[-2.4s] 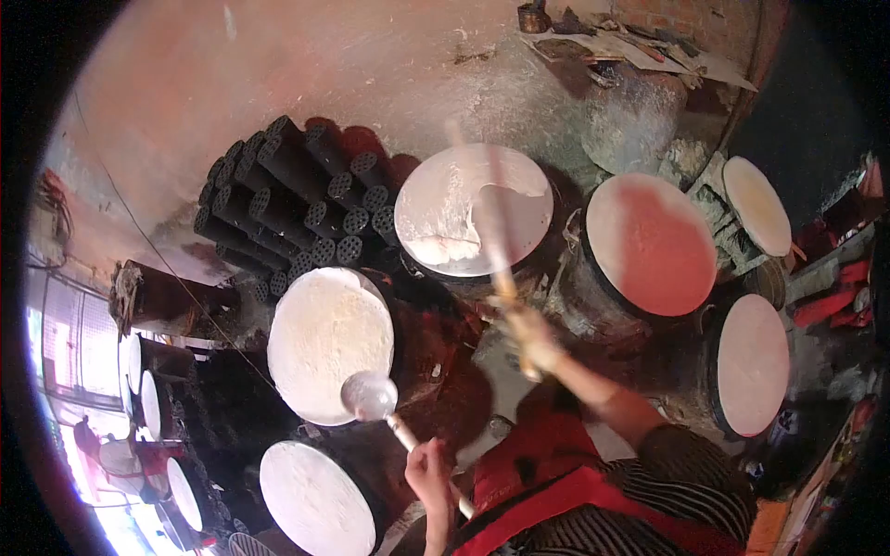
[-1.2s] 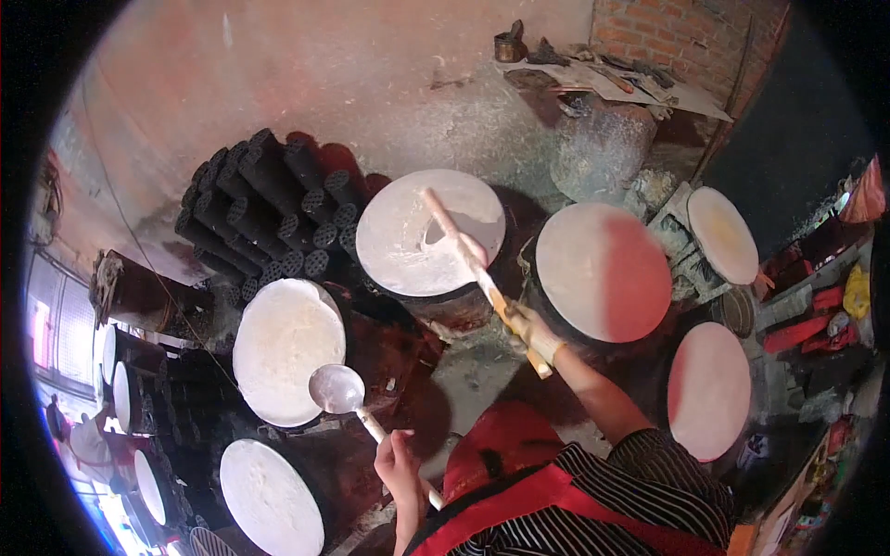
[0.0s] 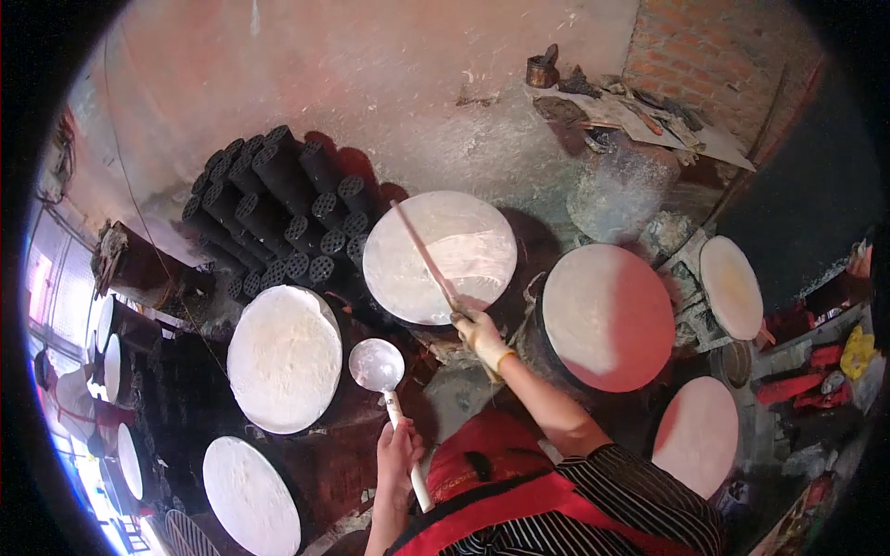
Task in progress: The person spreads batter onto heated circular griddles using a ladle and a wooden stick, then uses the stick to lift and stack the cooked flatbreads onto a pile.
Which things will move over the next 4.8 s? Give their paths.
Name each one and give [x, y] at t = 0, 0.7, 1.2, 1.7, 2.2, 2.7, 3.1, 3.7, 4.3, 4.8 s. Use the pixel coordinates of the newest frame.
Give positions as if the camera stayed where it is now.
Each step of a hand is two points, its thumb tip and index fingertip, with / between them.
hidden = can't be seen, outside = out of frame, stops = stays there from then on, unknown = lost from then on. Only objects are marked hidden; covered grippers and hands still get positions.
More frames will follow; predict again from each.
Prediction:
metal ladle with white handle: [392, 403] [401, 384] [425, 318] [380, 370] [303, 484] outside outside outside outside outside
long flat wooden spreading stick: [442, 282] [461, 295] [457, 328] [447, 324] [318, 304] [237, 458] [171, 352] [218, 438] [111, 343] hidden
round thin flatbread: [285, 359] [285, 359] [285, 359] [285, 359] [285, 359] [285, 359] [260, 351] [273, 365] [176, 391] outside
left hand: [402, 419]/[410, 422] [412, 399]/[413, 405] [435, 314]/[439, 315] [388, 376]/[387, 380] [314, 493]/[317, 488] outside outside outside outside outside
right hand: [455, 319]/[453, 312] [504, 352]/[500, 334] [491, 370]/[485, 369] [508, 373]/[499, 351] [388, 386]/[390, 366] [276, 428]/[273, 417] [231, 378]/[239, 373] [249, 417]/[253, 407] [156, 386]/[162, 384] unknown

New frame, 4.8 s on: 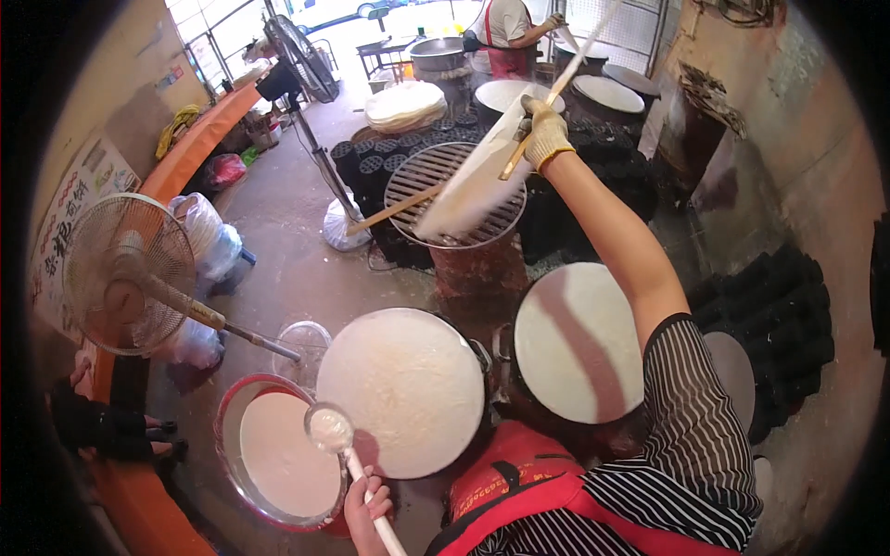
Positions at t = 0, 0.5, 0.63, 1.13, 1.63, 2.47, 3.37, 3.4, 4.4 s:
metal ladle with white handle: [352, 461] [322, 485] [322, 493] [272, 499] [292, 469] [125, 506] outside outside [771, 396]
long flat wooden spreading stick: [559, 86] [519, 194] [517, 191] [381, 339] [275, 459] [180, 472] [678, 485] [701, 478] [742, 433]
round thin flatbread: [483, 178] [442, 194] [440, 193] [447, 186] stops
left hand: [360, 479]/[370, 471] [324, 503]/[337, 495] [327, 511]/[339, 498] [273, 503]/[268, 496] [291, 467]/[291, 470] [124, 508]/[133, 510] outside outside [768, 409]/[759, 407]
right hand: [523, 96]/[526, 107] [491, 219]/[494, 224] [501, 214]/[502, 222] [412, 404]/[408, 409] [318, 481]/[302, 464] [292, 499]/[248, 486] outside/[658, 541] outside/[674, 538] [722, 460]/[729, 450]

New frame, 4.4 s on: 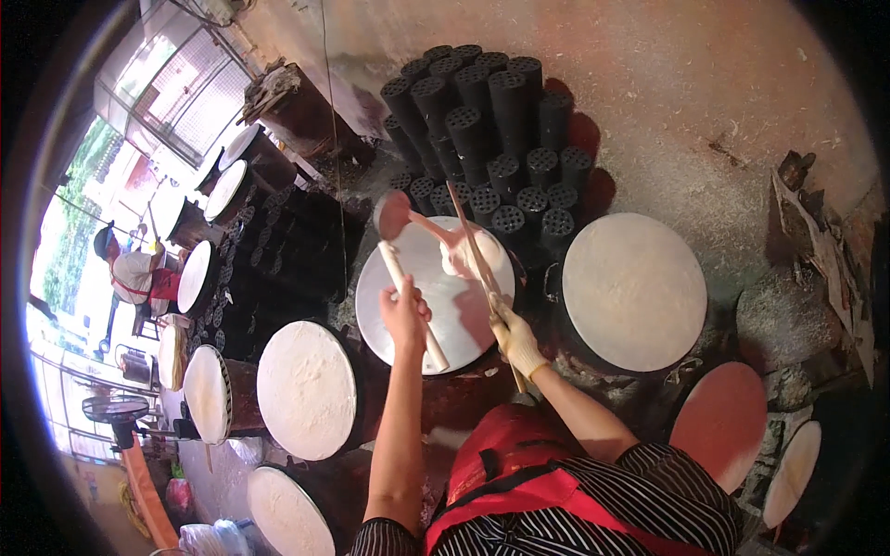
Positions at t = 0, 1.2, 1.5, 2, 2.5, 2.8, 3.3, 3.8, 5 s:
metal ladle with white handle: [395, 264] [347, 468] [359, 461] [396, 459] [403, 468] [413, 479] [399, 450] [363, 505] [375, 524]
long flat wooden spreading stick: [484, 278] [453, 297] [417, 297] [426, 289] [425, 280] [431, 259] [473, 290] [435, 370] [447, 381]
left hand: [407, 275]/[402, 285] [374, 479]/[381, 495] [388, 471]/[396, 486] [426, 462]/[432, 472] [425, 468]/[432, 476] [434, 481]/[443, 487] [413, 461]/[424, 471] [382, 517]/[390, 524] [397, 536]/[407, 540]
right hand: [495, 322]/[496, 302] [459, 326]/[459, 317] [436, 318]/[435, 307] [457, 302]/[454, 306] [481, 283]/[472, 285] [481, 270]/[474, 271] [515, 320]/[510, 313] [441, 403]/[434, 393] [467, 409]/[461, 392]

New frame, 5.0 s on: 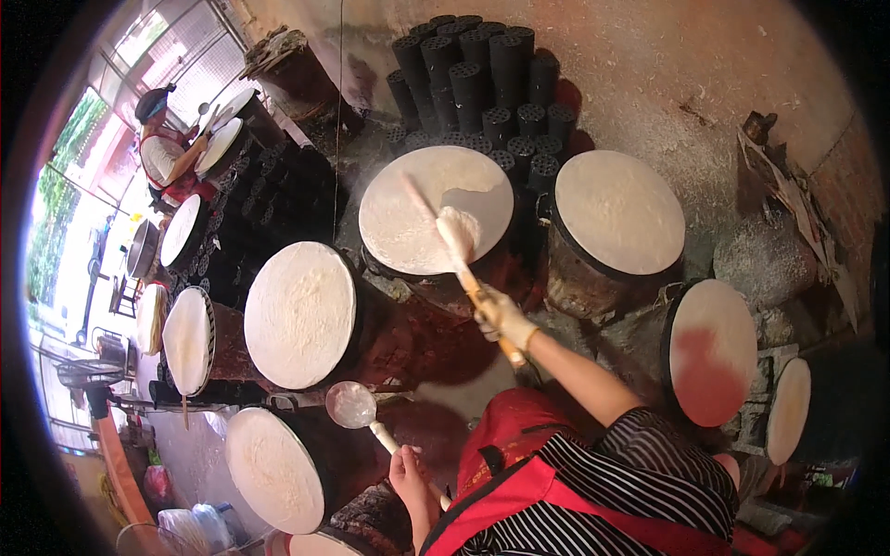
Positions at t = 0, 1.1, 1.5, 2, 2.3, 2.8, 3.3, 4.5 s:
metal ladle with white handle: [380, 432] [414, 337] [442, 337] [447, 296] [466, 268] [433, 325] [381, 506] outside
long flat wooden spreading stick: [460, 268] [513, 208] [498, 220] [500, 233] [497, 247] [467, 278] [382, 331] [180, 466]
left hand: [405, 447]/[416, 452] [428, 359]/[444, 358] [459, 357]/[462, 364] [459, 306]/[465, 315] [485, 268]/[486, 273] [443, 329]/[443, 339] [395, 523]/[399, 519] outside
right hand: [480, 295]/[472, 283] [521, 235]/[519, 223] [520, 253]/[513, 240] [556, 262]/[544, 255] [540, 280]/[529, 271] [544, 302]/[534, 287] [481, 352]/[462, 329] [209, 436]/[213, 430]

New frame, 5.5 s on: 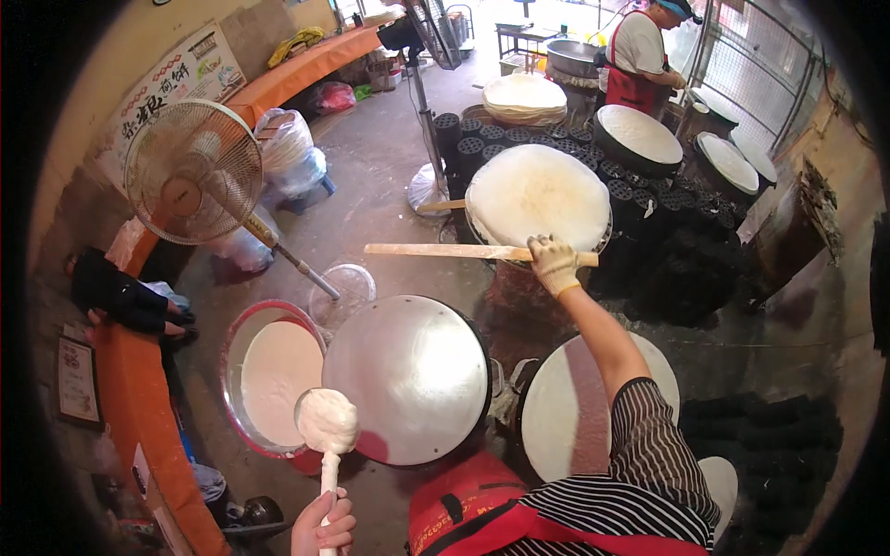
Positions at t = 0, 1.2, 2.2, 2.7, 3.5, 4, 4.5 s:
metal ladle with white handle: [330, 470] [341, 339] [285, 483] [323, 507] [339, 546] [336, 550] [302, 496]
long flat wooden spreading stick: [476, 252] [457, 410] [436, 414] [400, 412] [387, 393] [398, 436] [382, 464]
left hand: [323, 498]/[335, 498] [331, 373]/[327, 360] [298, 487]/[294, 496] [337, 507]/[337, 514] [352, 543]/[356, 549] [351, 551]/[356, 554] [316, 508]/[321, 505]
right hand: [538, 250]/[536, 244] [445, 461]/[459, 442] [429, 448]/[440, 432] [426, 431]/[426, 415] [437, 412]/[432, 399] [462, 457]/[451, 444] [431, 516]/[431, 500]

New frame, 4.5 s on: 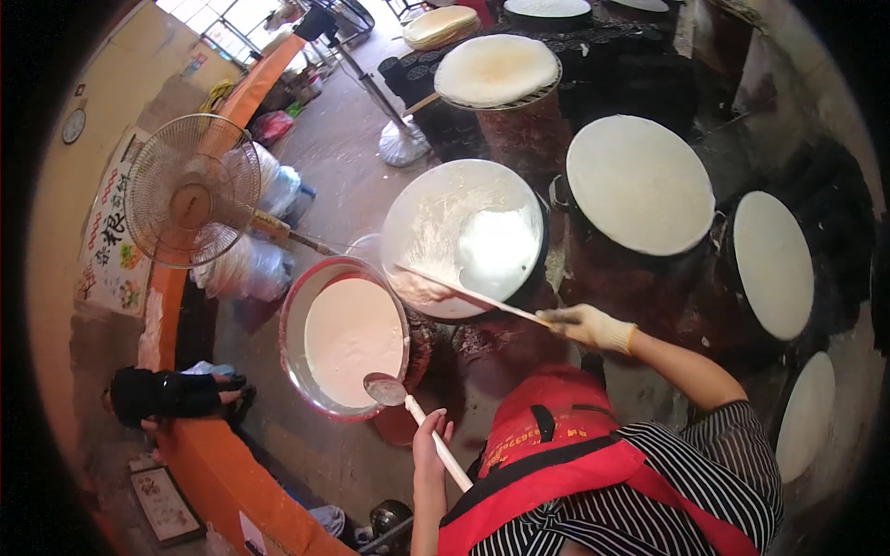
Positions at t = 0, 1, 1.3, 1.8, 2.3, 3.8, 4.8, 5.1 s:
metal ladle with white handle: [414, 409] [398, 485] [410, 475] [431, 452] [465, 409] [447, 385] [446, 391] [466, 465]
long flat wooden spreading stick: [480, 300] [469, 317] [404, 321] [479, 300] [493, 288] [496, 271] [492, 292] [488, 309]
left hand: [435, 414]/[438, 411] [416, 490]/[422, 484] [432, 482]/[438, 478] [454, 457]/[459, 453] [491, 417]/[498, 414] [462, 395]/[462, 398] [447, 400]/[455, 399] [472, 472]/[480, 468]
right hand: [554, 330]/[545, 318] [477, 350]/[481, 334] [413, 349]/[414, 337] [494, 321]/[487, 320] [544, 307]/[534, 295] [550, 310]/[545, 296] [562, 320]/[556, 300] [557, 338]/[545, 319]

